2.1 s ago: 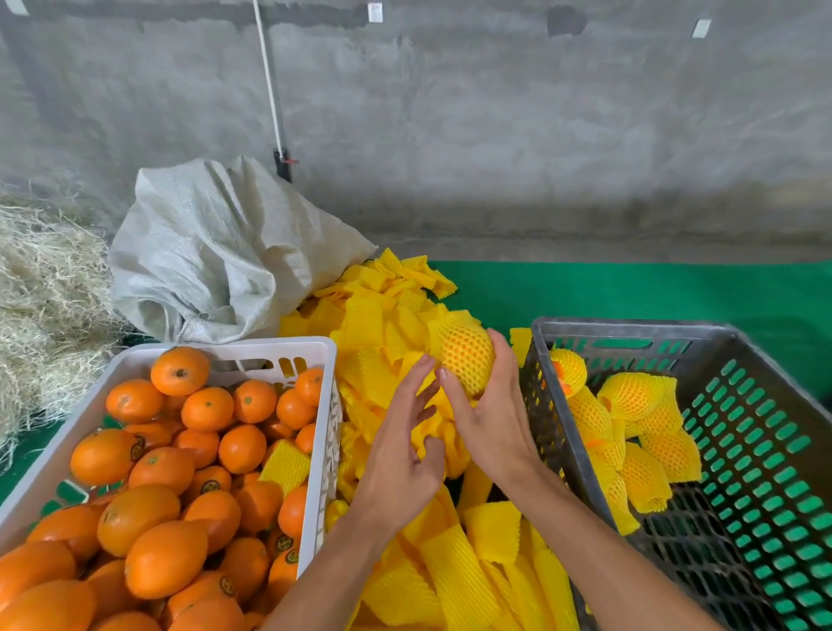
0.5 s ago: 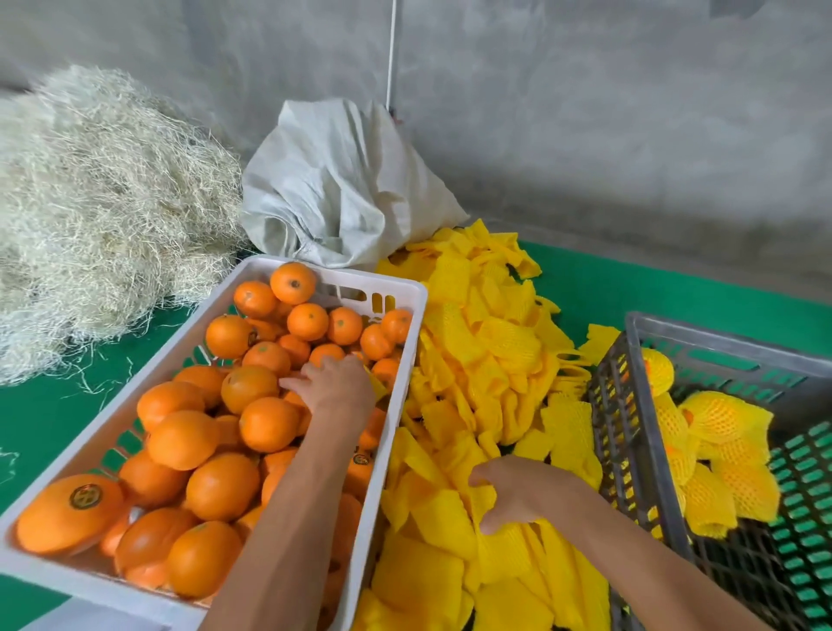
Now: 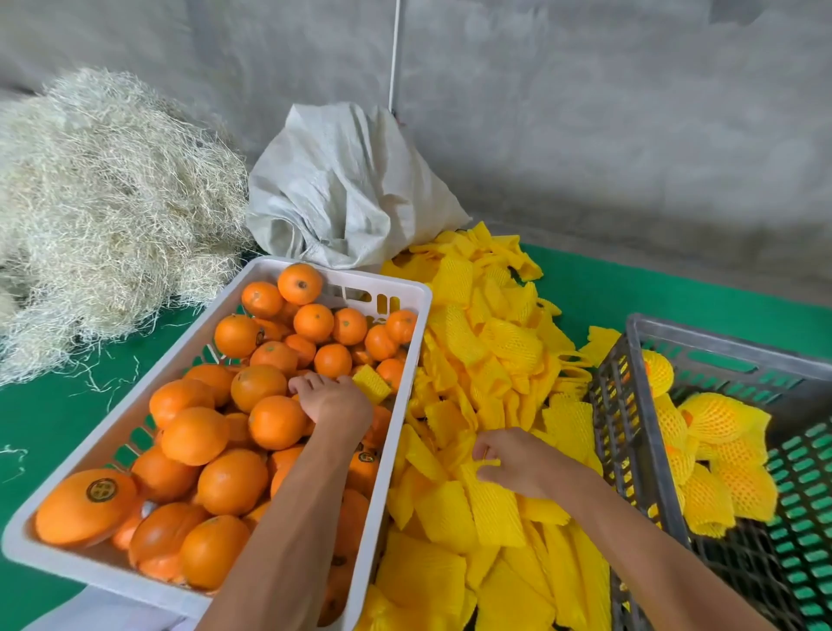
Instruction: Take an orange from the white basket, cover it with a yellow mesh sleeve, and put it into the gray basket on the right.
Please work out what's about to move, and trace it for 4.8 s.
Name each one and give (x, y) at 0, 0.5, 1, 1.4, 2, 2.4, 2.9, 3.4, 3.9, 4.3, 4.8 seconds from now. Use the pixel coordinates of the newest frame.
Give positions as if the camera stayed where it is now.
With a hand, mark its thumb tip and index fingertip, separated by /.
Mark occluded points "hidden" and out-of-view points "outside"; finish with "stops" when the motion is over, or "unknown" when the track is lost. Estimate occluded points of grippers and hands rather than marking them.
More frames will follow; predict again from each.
orange with sticker: hidden (458, 301) (495, 379) (490, 387) (492, 396) (505, 394) (514, 395) (532, 351) (536, 373) (525, 383) (520, 376)
yellow mesh sleeve: (495, 507) (507, 381) (528, 385) (515, 376) (530, 366) (531, 358) (549, 367) (549, 377) (542, 396) (537, 405) (529, 363)
left hand: (345, 406)/(335, 380) (469, 308)/(460, 273) (523, 362)/(498, 359) (499, 361)/(502, 355) (507, 369)/(504, 367) (512, 359)/(524, 364) (514, 360)/(530, 360) (533, 347)/(529, 345) (552, 371)/(528, 364) (542, 392)/(516, 370) (554, 396)/(517, 357)
right hand: (478, 468)/(476, 454) (529, 364)/(536, 361) (524, 365)/(518, 361) (516, 375)/(509, 353) (545, 366)/(535, 357) (552, 347)/(538, 354) (570, 345)/(549, 346) (568, 344)/(545, 358) (571, 341)/(556, 365) (551, 341)/(551, 348) (533, 351)/(535, 356)

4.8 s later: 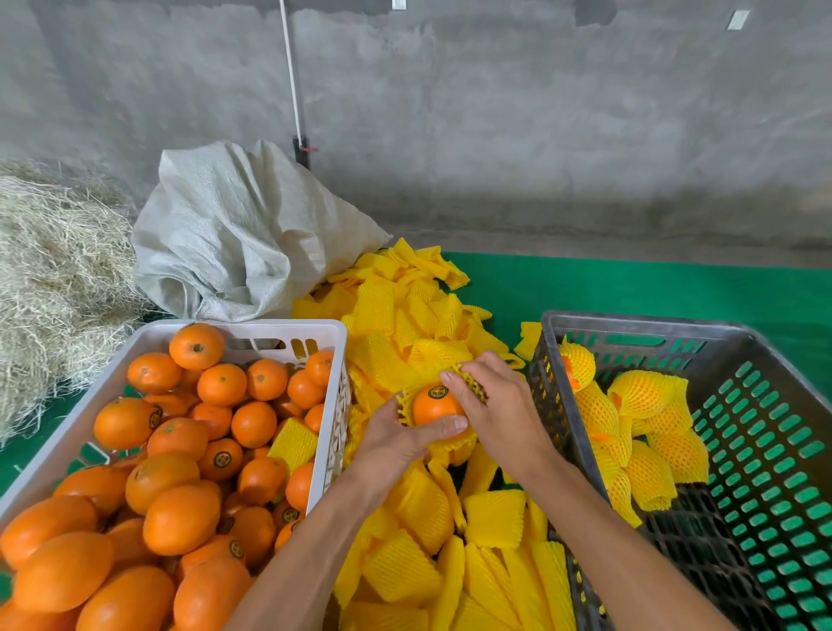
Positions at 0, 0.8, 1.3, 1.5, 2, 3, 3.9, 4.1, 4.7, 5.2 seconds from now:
orange with sticker: (438, 407) (418, 405) (411, 393) (399, 388) (408, 378) (607, 342) (660, 553) stops
yellow mesh sleeve: (442, 393) (415, 390) (411, 382) (400, 371) (406, 361) (605, 335) (660, 553) stops
yellow mesh sleeve: (495, 518) (495, 518) (495, 518) (495, 518) (495, 518) (495, 518) (495, 518) (491, 525) (444, 415) (450, 402)
left hand: (473, 422)/(438, 382) (450, 397)/(427, 392) (442, 390)/(398, 376) (419, 381)/(402, 384) (408, 373)/(421, 380) (475, 425)/(443, 366) (429, 507)/(418, 468) (439, 491)/(426, 462) (452, 412)/(438, 399) (430, 415)/(438, 401)
right hand: (448, 377)/(454, 379) (432, 387)/(437, 375) (446, 387)/(443, 360) (441, 393)/(438, 375) (437, 387)/(440, 348) (581, 353)/(636, 326) (487, 511)/(479, 477) (497, 509)/(490, 485) (447, 396)/(445, 396) (469, 394)/(457, 389)

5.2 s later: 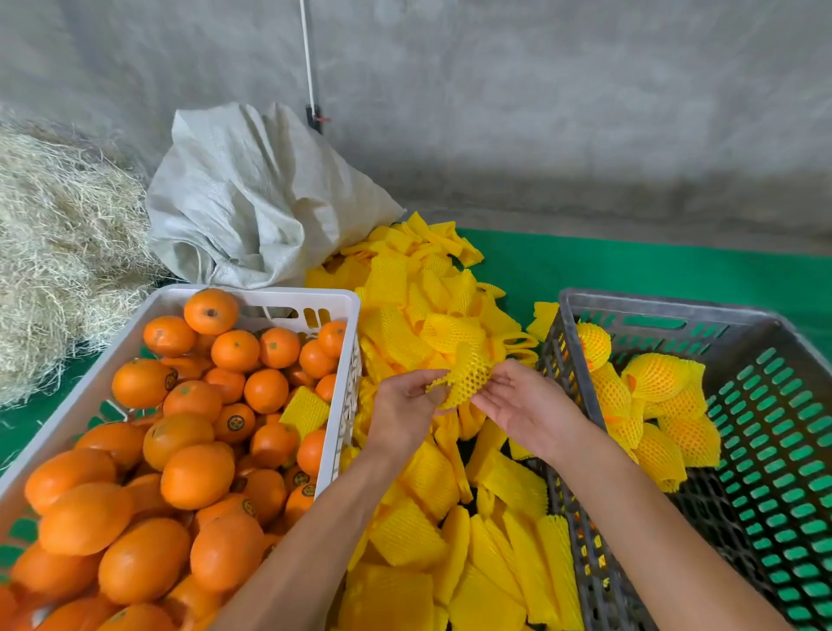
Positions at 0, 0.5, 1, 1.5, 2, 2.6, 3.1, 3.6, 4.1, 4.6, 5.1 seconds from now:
bright orange: (198, 475) (198, 475) (198, 475) (198, 475) (211, 439) (451, 369) (457, 367) (463, 392) (458, 397) (439, 370) (437, 361)
yellow mesh sleeve: (464, 375) (472, 389) (455, 393) (451, 392) (451, 409) (478, 400) (477, 398) (474, 421) (451, 376) (439, 352) (437, 352)
left hand: (443, 388)/(451, 375) (458, 369)/(476, 373) (427, 352)/(455, 362) (371, 390)/(374, 386) (221, 476)/(229, 448) (484, 374)/(456, 354) (460, 353)/(467, 350) (482, 381)/(456, 374) (462, 367)/(452, 374) (461, 365)/(415, 346) (456, 364)/(419, 343)
right hand: (483, 368)/(470, 363) (482, 349)/(463, 363) (459, 349)/(441, 357) (460, 347)/(443, 350) (455, 363)/(443, 366) (479, 339)/(463, 352) (490, 329)/(477, 339) (481, 340)/(482, 349) (456, 359)/(466, 350) (474, 358)/(470, 341) (458, 366)/(469, 333)

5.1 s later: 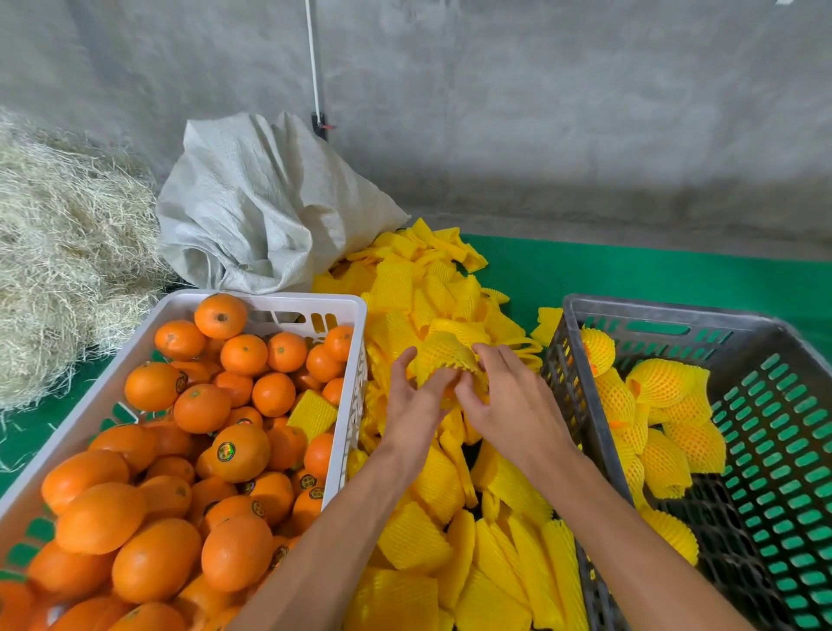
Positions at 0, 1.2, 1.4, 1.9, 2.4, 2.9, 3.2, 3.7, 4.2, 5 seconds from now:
bright orange: (443, 366) (442, 362) (430, 362) (468, 357) (648, 352) hidden hidden hidden hidden hidden
yellow mesh sleeve: (443, 356) (441, 356) (428, 355) (467, 355) (639, 346) hidden hidden hidden hidden hidden
brownish orange with sticker: (239, 451) (239, 451) (239, 451) (239, 451) (239, 451) (239, 451) (239, 451) (242, 447) (403, 362) (412, 396)
yellow mesh sleeve: (413, 539) (413, 539) (413, 539) (413, 539) (413, 539) (413, 539) (413, 539) (409, 515) (447, 376) (445, 390)
left hand: (462, 368)/(425, 347) (475, 369)/(408, 329) (456, 364)/(400, 342) (485, 382)/(427, 321) (477, 382)/(441, 333) (441, 372)/(432, 342) (350, 366)/(349, 354) (263, 446)/(256, 422) (429, 363)/(424, 336) (441, 374)/(419, 365)
right hand: (464, 370)/(475, 338) (476, 366)/(479, 338) (472, 371)/(471, 350) (447, 378)/(485, 318) (619, 348)/(670, 326) (467, 379)/(489, 339) (409, 490)/(412, 433) (398, 485)/(404, 478) (453, 362)/(464, 357) (448, 382)/(444, 372)

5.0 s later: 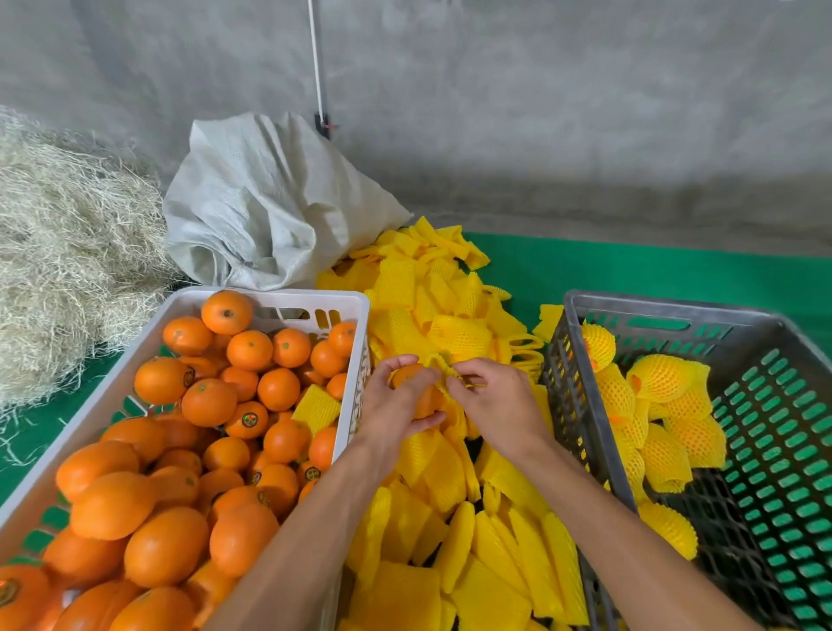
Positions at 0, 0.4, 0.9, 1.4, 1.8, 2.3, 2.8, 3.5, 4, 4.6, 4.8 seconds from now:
brownish orange with sticker: (415, 389) (413, 392) (440, 413) (455, 426) (459, 431) (452, 427) (455, 413) (498, 385) (448, 350) (473, 372) (464, 370)
yellow mesh sleeve: (447, 384) (451, 365) (459, 377) (473, 385) (487, 389) (483, 403) (483, 378) (499, 376) (513, 374) (483, 412) (486, 403)
left hand: (443, 368)/(421, 360) (437, 377)/(424, 365) (439, 372)/(446, 377) (455, 368)/(471, 381) (474, 383)/(477, 385) (462, 371)/(475, 378) (453, 356)/(475, 371) (487, 379)/(496, 369) (432, 337)/(454, 343) (463, 357)/(468, 357) (461, 355)/(459, 356)
right hand: (449, 376)/(445, 366) (468, 358)/(464, 354) (477, 357)/(466, 361) (482, 331)/(470, 363) (486, 330)/(481, 361) (470, 344)/(472, 373) (507, 337)/(496, 354) (527, 320)/(521, 380) (518, 315)/(533, 358) (478, 341)/(488, 370) (501, 324)/(512, 372)

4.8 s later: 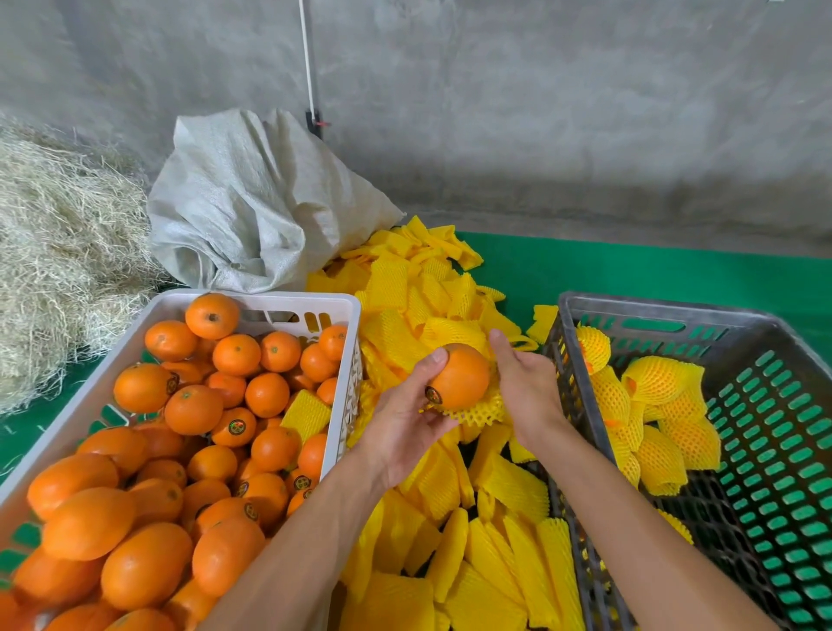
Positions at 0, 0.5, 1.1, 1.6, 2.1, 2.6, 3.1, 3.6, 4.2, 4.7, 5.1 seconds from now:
brownish orange with sticker: (458, 376) (454, 406) (424, 368) (415, 376) (421, 380) (431, 384) (433, 375) (424, 369) (427, 373) (410, 365) (422, 356)
yellow mesh sleeve: (480, 409) (465, 434) (423, 346) (414, 353) (420, 356) (428, 360) (433, 357) (424, 353) (425, 351) (412, 347) (421, 343)
left hand: (454, 361)/(452, 361) (478, 382)/(438, 358) (454, 370)/(396, 348) (443, 366)/(404, 350) (436, 360)/(413, 351) (451, 366)/(422, 342) (458, 386)/(429, 338) (455, 364)/(414, 331) (431, 361)/(403, 351) (430, 357)/(387, 350) (426, 359)/(416, 356)
right hand: (495, 328)/(507, 376) (479, 328)/(498, 373) (458, 361)/(456, 354) (444, 364)/(448, 355) (455, 363)/(455, 371) (460, 359)/(464, 356) (462, 373)/(450, 330) (467, 369)/(457, 340) (452, 373)/(441, 364) (451, 367)/(448, 345) (446, 370)/(457, 331)

